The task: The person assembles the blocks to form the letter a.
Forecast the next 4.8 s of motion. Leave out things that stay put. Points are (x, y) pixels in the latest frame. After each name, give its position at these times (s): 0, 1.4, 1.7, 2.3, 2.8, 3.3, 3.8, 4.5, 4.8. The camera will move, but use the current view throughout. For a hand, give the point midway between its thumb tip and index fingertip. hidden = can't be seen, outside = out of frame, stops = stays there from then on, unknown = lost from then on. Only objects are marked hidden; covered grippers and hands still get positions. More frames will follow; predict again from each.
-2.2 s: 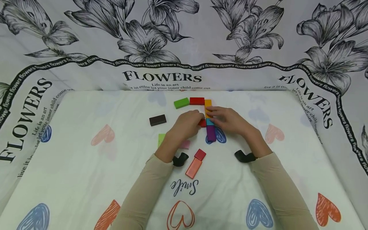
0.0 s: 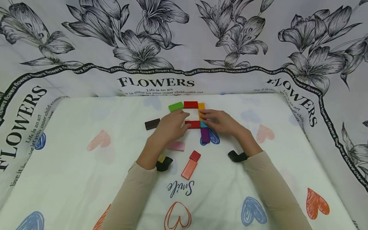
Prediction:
dark brown block: (152, 124) (155, 123) (156, 124) (157, 128) (159, 128) (168, 129) (175, 131) stops
left hand: (186, 121) (153, 122) (154, 124) (155, 128) (156, 128) (166, 129) (172, 132) (169, 135) (167, 137)

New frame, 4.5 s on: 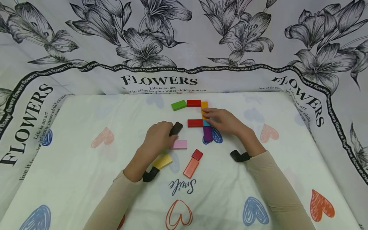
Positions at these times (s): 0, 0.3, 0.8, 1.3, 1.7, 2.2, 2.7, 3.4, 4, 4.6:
pink block: (179, 144) (179, 144) (179, 144) (179, 144) (179, 144) (179, 144) (179, 144) (179, 144) (177, 145) (170, 141)
left hand: (171, 134) (169, 136) (172, 133) (173, 132) (173, 132) (173, 132) (169, 132) (171, 146) (167, 149) (162, 149)

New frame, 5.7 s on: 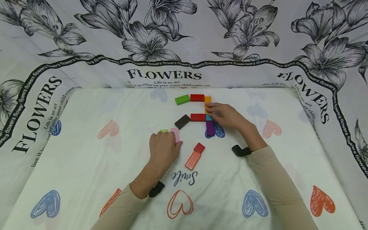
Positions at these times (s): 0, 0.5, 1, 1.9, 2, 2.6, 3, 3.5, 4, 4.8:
light green block: (164, 132) (164, 132) (164, 132) (162, 141) (162, 142) (168, 152) (182, 155) (190, 155) (191, 152) (191, 150)
pale yellow block: (166, 154) (166, 154) (166, 154) (166, 154) (166, 154) (175, 161) (180, 166) (183, 169) stops
salmon orange block: (193, 160) (193, 160) (193, 160) (193, 160) (193, 160) (193, 160) (195, 161) (200, 163) stops
left hand: (173, 142) (174, 143) (171, 141) (155, 137) (153, 139) (158, 151) (173, 157) (181, 156) (182, 151) (183, 150)

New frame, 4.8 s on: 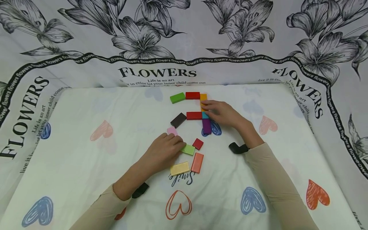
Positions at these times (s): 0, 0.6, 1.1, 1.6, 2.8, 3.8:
left hand: (180, 150) (180, 149) (180, 149) (179, 146) (173, 142) (175, 141)

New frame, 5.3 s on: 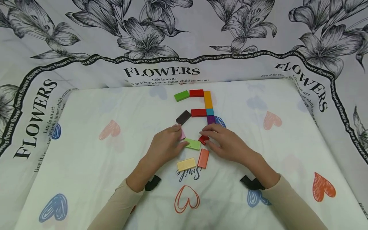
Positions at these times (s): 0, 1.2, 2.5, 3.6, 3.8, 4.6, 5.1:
pale yellow block: (186, 164) (184, 165) (208, 146) (226, 139) (226, 139) hidden hidden
right hand: (199, 140) (185, 168) (208, 151) (226, 143) (226, 143) (201, 144) (198, 143)

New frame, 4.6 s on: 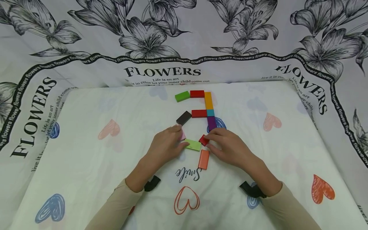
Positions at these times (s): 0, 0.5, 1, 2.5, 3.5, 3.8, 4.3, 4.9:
small red square block: (204, 140) (203, 140) (204, 139) (213, 137) stops
right hand: (202, 145) (199, 144) (200, 144) (209, 138) (210, 138) (210, 138) (206, 145) (198, 164)

